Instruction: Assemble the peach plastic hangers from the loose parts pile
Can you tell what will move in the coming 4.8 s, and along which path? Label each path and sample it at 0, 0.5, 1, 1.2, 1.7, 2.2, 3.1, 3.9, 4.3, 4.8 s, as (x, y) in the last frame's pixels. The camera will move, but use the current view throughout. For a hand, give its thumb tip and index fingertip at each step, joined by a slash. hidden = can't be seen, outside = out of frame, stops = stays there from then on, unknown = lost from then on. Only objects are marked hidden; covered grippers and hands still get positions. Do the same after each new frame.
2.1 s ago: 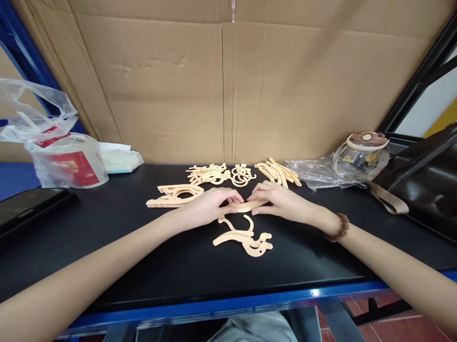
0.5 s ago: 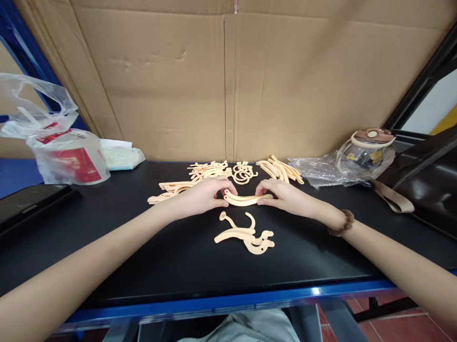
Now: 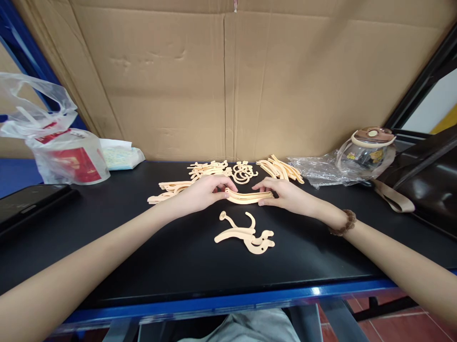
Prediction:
peach curved hanger arm: (247, 196) (249, 195) (247, 194) (248, 194) (244, 194) (244, 189) (226, 167) (240, 202) (238, 203) (241, 212)
peach curved hanger arm: (247, 200) (249, 200) (247, 199) (248, 198) (245, 199) (244, 195) (228, 182) (236, 207) (240, 211) (241, 213)
peach hanger hook: (243, 227) (243, 227) (243, 227) (243, 227) (243, 227) (243, 227) (243, 227) (262, 211) (269, 200) (271, 200)
left hand: (232, 194)/(235, 194) (228, 199)/(239, 184) (228, 197)/(237, 196) (231, 197)/(237, 198) (231, 194)/(236, 196) (234, 184)/(237, 177) (234, 170)/(236, 185) (246, 214)/(253, 205) (246, 202)/(255, 200) (253, 216)/(256, 215)
right hand: (258, 203)/(253, 192) (259, 201)/(256, 193) (260, 198)/(256, 193) (259, 198)/(254, 193) (260, 195)/(249, 191) (259, 197)/(249, 188) (252, 221)/(243, 208) (273, 206)/(270, 211) (272, 196)/(269, 199) (271, 199)/(280, 202)

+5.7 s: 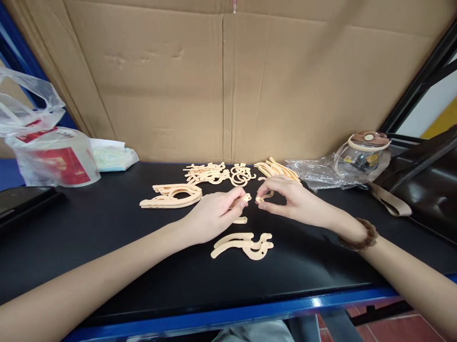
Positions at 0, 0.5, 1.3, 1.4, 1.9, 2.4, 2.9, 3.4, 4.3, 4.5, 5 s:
peach curved hanger arm: (228, 205) (228, 209) (228, 211) (228, 211) (228, 211) (224, 211) (221, 213) stops
peach hanger hook: (262, 198) (258, 194) (254, 195) (254, 194) (255, 193) (262, 174) (266, 184) (262, 188) (258, 193) stops
left hand: (246, 201)/(241, 209) (247, 216)/(236, 217) (249, 211)/(239, 215) (250, 212)/(240, 216) (250, 212)/(241, 215) (253, 197)/(244, 210) (255, 214)/(244, 216) (261, 219)/(247, 215) (262, 225)/(245, 219) (258, 224)/(244, 214) (258, 220)/(247, 214)
right hand: (260, 206)/(260, 203) (256, 208)/(254, 207) (254, 216)/(253, 214) (255, 217)/(253, 216) (254, 217)/(250, 213) (258, 200)/(262, 186) (256, 201)/(263, 194) (256, 202)/(257, 193) (253, 213)/(258, 203) stops

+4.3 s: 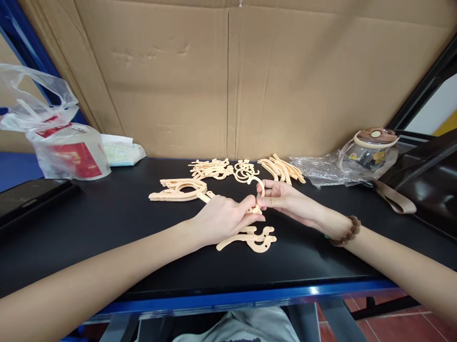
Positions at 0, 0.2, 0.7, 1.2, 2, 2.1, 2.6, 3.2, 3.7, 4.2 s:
peach curved hanger arm: (227, 208) (228, 208) (227, 208) (227, 202) (211, 193) (213, 196) (221, 200) (222, 204) (228, 205) (229, 208)
peach curved hanger arm: hidden hidden hidden hidden (246, 194) (252, 188) (279, 167) (264, 191) (270, 192) (270, 196)
peach hanger hook: (261, 187) (262, 186) (263, 186) (271, 178) (236, 155) (238, 156) (241, 160) (246, 168) (252, 169) (257, 173)
left hand: (265, 217)/(248, 212) (260, 216)/(248, 207) (261, 212)/(250, 207) (256, 206)/(248, 202) (236, 176)/(240, 172) (238, 179)/(242, 176) (243, 178)/(247, 182) (246, 183)/(249, 193) (251, 189)/(255, 196) (253, 193)/(261, 194)
right hand: (257, 205)/(261, 197) (255, 204)/(262, 196) (257, 203)/(263, 196) (255, 195)/(269, 192) (265, 180)/(262, 182) (271, 171)/(267, 172) (277, 166)/(278, 165) (255, 194)/(247, 190) (254, 198)/(254, 198) (255, 205)/(258, 203)

